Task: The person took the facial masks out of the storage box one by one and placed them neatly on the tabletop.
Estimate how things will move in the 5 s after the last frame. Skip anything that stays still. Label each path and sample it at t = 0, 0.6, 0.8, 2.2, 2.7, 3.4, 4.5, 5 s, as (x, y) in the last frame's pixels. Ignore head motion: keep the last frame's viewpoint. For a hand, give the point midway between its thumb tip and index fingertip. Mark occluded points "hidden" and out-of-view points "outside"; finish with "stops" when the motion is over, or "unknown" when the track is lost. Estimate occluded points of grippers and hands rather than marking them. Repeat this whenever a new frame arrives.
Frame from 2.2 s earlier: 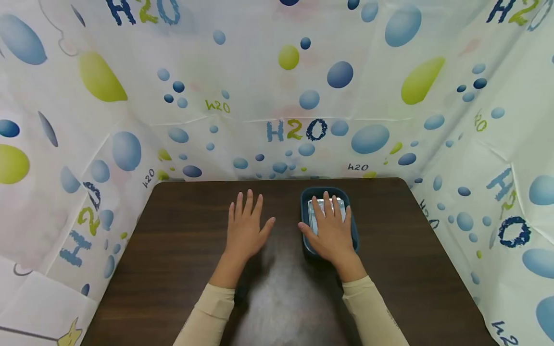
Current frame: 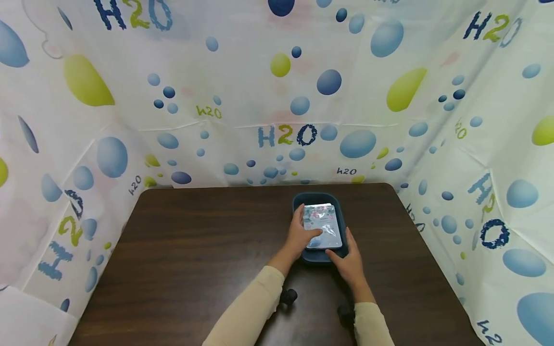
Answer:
light blue floral facial mask packet: (322, 226) (323, 226) (322, 227) (323, 223) (320, 220) (308, 202) (280, 192) (266, 201)
left hand: (306, 216) (306, 217) (304, 217) (310, 219) (305, 215) (291, 198) (261, 185) (247, 193)

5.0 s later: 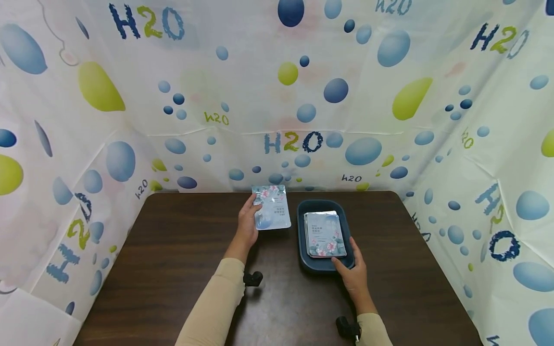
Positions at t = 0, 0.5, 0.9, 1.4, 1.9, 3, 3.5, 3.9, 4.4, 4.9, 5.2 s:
light blue floral facial mask packet: (271, 207) (271, 222) (275, 225) stops
left hand: (252, 199) (262, 217) (264, 227) (263, 226) (264, 227) (257, 208) (259, 198) (264, 193) (277, 190) (294, 195) (301, 201)

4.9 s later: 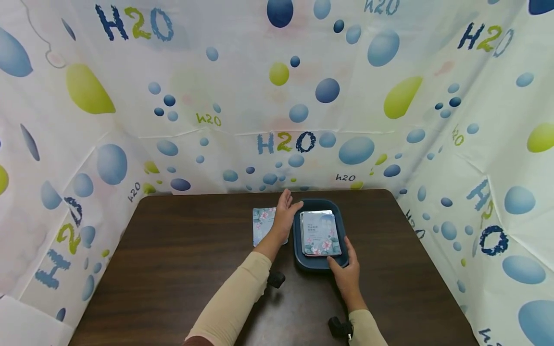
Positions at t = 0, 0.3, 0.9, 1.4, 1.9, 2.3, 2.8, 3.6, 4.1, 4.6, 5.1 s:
light blue floral facial mask packet: (321, 233) (321, 233) (321, 233) (322, 233) (324, 230) (324, 228) (321, 225) (318, 219) (315, 209) (303, 196) (290, 190)
left hand: (288, 195) (295, 200) (305, 213) (310, 217) (315, 222) (313, 221) (312, 219) (307, 211) (301, 200) (288, 188) (274, 182)

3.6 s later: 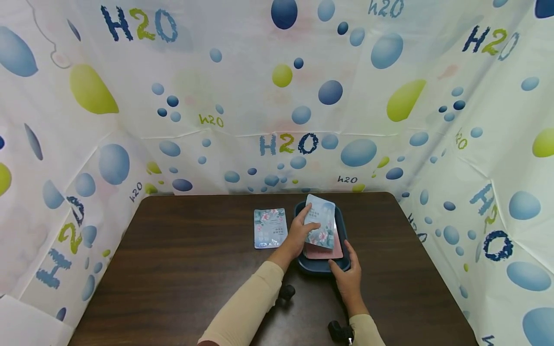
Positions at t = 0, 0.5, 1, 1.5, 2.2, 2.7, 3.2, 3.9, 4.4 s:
light blue floral facial mask packet: (320, 221) (317, 211) (305, 198) (292, 192) (273, 188) (260, 190) (251, 201) (245, 219) (238, 224)
left hand: (309, 213) (303, 202) (290, 189) (276, 184) (256, 180) (244, 182) (237, 192) (234, 210) (230, 224)

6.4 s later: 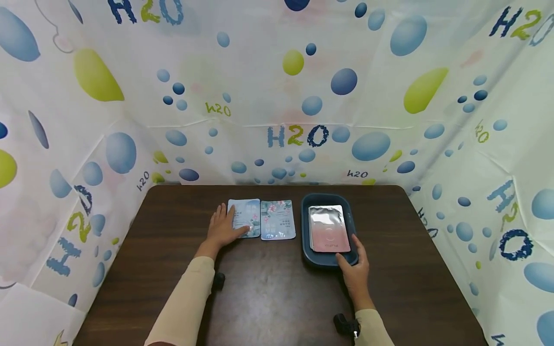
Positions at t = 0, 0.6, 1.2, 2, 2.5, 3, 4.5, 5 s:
left hand: (234, 216) (233, 202) (236, 193) (251, 181) (272, 176) (291, 180) (307, 200) (309, 202)

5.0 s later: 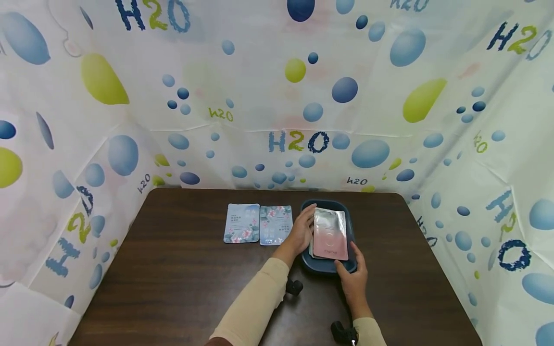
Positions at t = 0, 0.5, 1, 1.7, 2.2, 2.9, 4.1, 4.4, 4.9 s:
pink and silver facial mask packet: (330, 234) (332, 234) (332, 232) (329, 226) (328, 219) (318, 202) (290, 180) (278, 179) (253, 176)
left hand: (309, 207) (316, 214) (322, 219) (312, 211) (307, 205) (296, 190) (266, 170) (255, 169) (233, 166)

